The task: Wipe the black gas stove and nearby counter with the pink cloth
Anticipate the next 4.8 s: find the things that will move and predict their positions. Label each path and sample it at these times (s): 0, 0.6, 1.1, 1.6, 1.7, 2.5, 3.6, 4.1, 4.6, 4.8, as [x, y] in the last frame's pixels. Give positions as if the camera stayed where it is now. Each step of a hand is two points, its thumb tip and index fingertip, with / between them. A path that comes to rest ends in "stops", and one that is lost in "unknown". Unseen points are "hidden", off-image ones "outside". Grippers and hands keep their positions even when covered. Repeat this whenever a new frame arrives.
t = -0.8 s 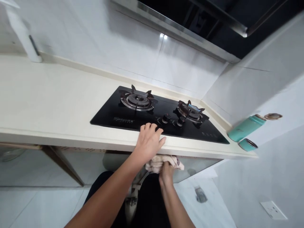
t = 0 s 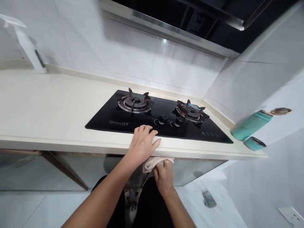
pink cloth: [156, 163] [222, 165] [209, 165] [157, 165] [157, 165] [174, 164] hidden [145, 168] [182, 171] [181, 152]
right hand: [157, 167]/[154, 164] [223, 160]/[225, 157] [207, 166]/[211, 161] [159, 166]/[159, 160] [155, 167]/[158, 159] [179, 166]/[175, 160] unknown

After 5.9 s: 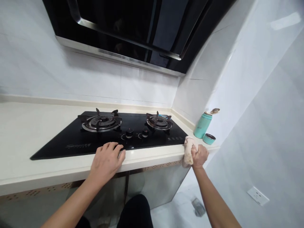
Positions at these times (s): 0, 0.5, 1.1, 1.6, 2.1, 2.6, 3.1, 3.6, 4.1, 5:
pink cloth: [190, 152] [123, 162] [189, 153] [183, 153] [116, 163] [84, 161] [134, 160] [138, 159] [75, 180] outside
left hand: [122, 151]/[122, 147] [117, 155]/[121, 148] [124, 151]/[121, 147] [124, 151]/[123, 148] [109, 155]/[113, 147] [69, 167]/[77, 161] [141, 171]/[136, 156] [140, 168]/[141, 160] [78, 194]/[76, 171] outside
right hand: [193, 146]/[195, 151] [124, 162]/[128, 162] [194, 150]/[194, 149] [188, 149]/[190, 153] [115, 162]/[119, 162] [68, 171]/[73, 159] [134, 175]/[129, 164] [150, 168]/[143, 157] [88, 188]/[82, 171] outside

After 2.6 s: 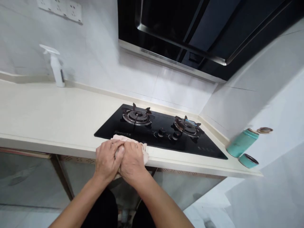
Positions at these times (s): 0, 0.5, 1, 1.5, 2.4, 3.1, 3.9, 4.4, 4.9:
pink cloth: [128, 146] [167, 157] [168, 157] [119, 159] [71, 151] [178, 165] [140, 137] [145, 140] [147, 127]
left hand: [121, 148]/[124, 143] [175, 170]/[169, 154] [172, 166]/[172, 159] [120, 171]/[121, 151] [65, 162]/[72, 142] [179, 175]/[176, 160] [139, 126]/[136, 119] [149, 140]/[153, 131] [158, 127]/[158, 123]
right hand: [115, 150]/[120, 141] [166, 171]/[163, 159] [177, 169]/[173, 157] [126, 168]/[124, 153] [71, 160]/[73, 142] [181, 172]/[179, 158] [184, 147]/[182, 144] stops

